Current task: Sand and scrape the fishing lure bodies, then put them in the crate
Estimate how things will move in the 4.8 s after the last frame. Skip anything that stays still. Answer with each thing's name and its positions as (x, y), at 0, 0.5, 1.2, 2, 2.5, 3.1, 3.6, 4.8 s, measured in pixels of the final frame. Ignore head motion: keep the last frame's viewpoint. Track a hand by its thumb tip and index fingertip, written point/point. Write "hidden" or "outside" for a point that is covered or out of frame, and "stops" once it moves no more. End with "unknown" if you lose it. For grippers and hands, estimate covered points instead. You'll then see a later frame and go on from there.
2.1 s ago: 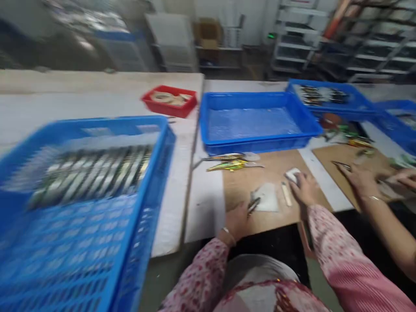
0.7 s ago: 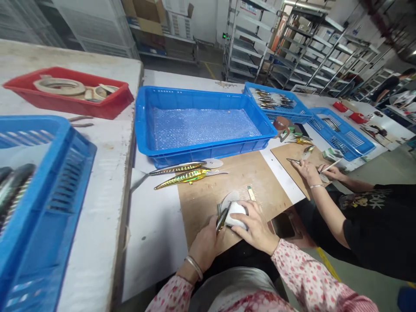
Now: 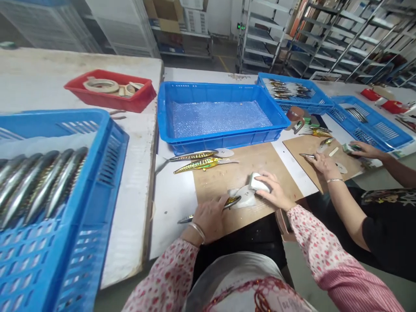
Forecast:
gold and dark fishing lure with orange belly: (212, 211) (212, 207) (214, 204) (214, 208) (212, 208) (214, 205) (212, 202) (216, 190)
white sanding sponge block: (259, 182) (238, 185) (249, 182) (251, 184) (232, 185) (252, 168) (262, 172) (262, 172)
left hand: (225, 209)/(228, 200) (221, 206)/(223, 200) (224, 204)/(224, 198) (222, 203)/(224, 201) (222, 203)/(223, 202) (222, 204)/(224, 200) (219, 203)/(223, 197) (223, 189)/(225, 191)
right hand: (257, 188)/(256, 179) (238, 194)/(237, 189) (248, 191)/(250, 187) (241, 193)/(241, 190) (236, 195)/(235, 191) (247, 171)/(249, 169) (258, 188)/(260, 185) (258, 193)/(256, 187)

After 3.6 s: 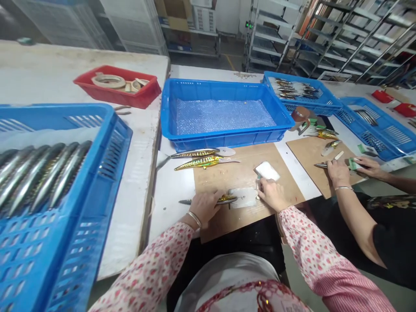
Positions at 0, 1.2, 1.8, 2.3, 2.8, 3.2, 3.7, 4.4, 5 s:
gold and dark fishing lure with orange belly: (211, 200) (216, 188) stops
cream-handled scraper blade: (258, 189) (256, 195) (257, 191) (254, 198) (245, 209) (245, 209) (246, 207) (249, 206) (246, 208)
left hand: (218, 202)/(223, 195) (222, 188)/(225, 189) stops
right hand: (258, 189)/(261, 185) (258, 194)/(257, 187) (264, 191)/(260, 186) (248, 198)/(253, 196) (240, 201)/(244, 204) (241, 200)/(244, 204) stops

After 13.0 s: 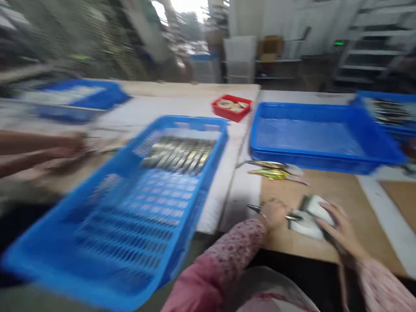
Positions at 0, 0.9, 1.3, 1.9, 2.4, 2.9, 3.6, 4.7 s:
gold and dark fishing lure with orange belly: (276, 213) (275, 207) (276, 206) (274, 207) (276, 207) (275, 206) (275, 207) (279, 203)
white sanding sponge block: (320, 209) (312, 205) (318, 207) (305, 202) (330, 211) (317, 206) (318, 207) (339, 197)
left hand: (287, 216)/(288, 216) (287, 209)/(288, 209) (287, 207)/(287, 209) (286, 207)/(286, 210) (286, 206)/(287, 208) (286, 207)/(288, 209) (286, 206)/(287, 209) (291, 202)/(290, 203)
right hand: (313, 213)/(313, 202) (312, 216)/(315, 205) (312, 213)/(314, 204) (309, 213)/(312, 204) (317, 213)/(319, 205) (312, 215)/(313, 204) (314, 215)/(316, 206) (334, 204)/(339, 195)

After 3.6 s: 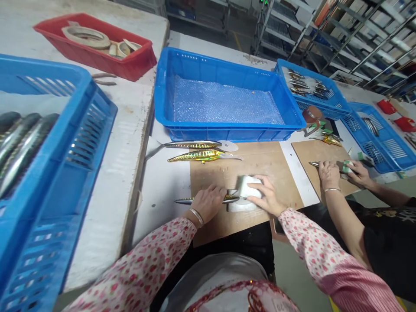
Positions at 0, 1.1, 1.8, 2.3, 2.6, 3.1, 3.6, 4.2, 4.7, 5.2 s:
gold and dark fishing lure with orange belly: (209, 200) (211, 198) (232, 210) (236, 209) (234, 207) (222, 212) (213, 207) (213, 204) (213, 202) (213, 193)
white sanding sponge block: (250, 186) (266, 174) (265, 183) (255, 194) (258, 177) (271, 179) (244, 185) (252, 184) (255, 189) (267, 191)
left hand: (221, 196)/(223, 196) (224, 193)/(224, 191) (232, 214)/(236, 200) (232, 216)/(235, 200) (230, 215)/(233, 202) (225, 207)/(237, 197) (218, 205)/(225, 199) (219, 202)/(225, 199) (220, 198)/(224, 198) unknown
right hand: (247, 196)/(248, 186) (262, 182)/(266, 171) (256, 193)/(261, 185) (253, 197)/(258, 186) (251, 188)/(257, 179) (267, 183)/(269, 173) (243, 196)/(245, 184) (247, 193)/(249, 182) (251, 199)/(252, 187) (256, 201)/(256, 189)

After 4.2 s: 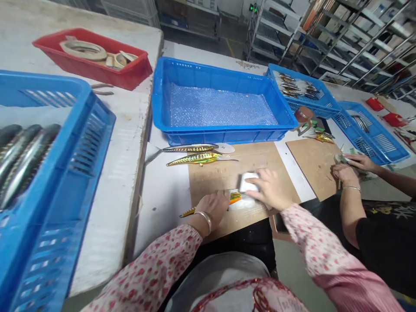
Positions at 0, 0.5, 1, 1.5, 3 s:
gold and dark fishing lure with orange belly: (213, 205) (213, 203) (212, 194) (212, 187) hidden
white sanding sponge block: (250, 183) (253, 188) (265, 189) (238, 204) (276, 180)
right hand: (246, 192)/(247, 181) (250, 198)/(250, 186) (254, 199)/(254, 188) (247, 219)/(243, 204) (271, 188)/(274, 178)

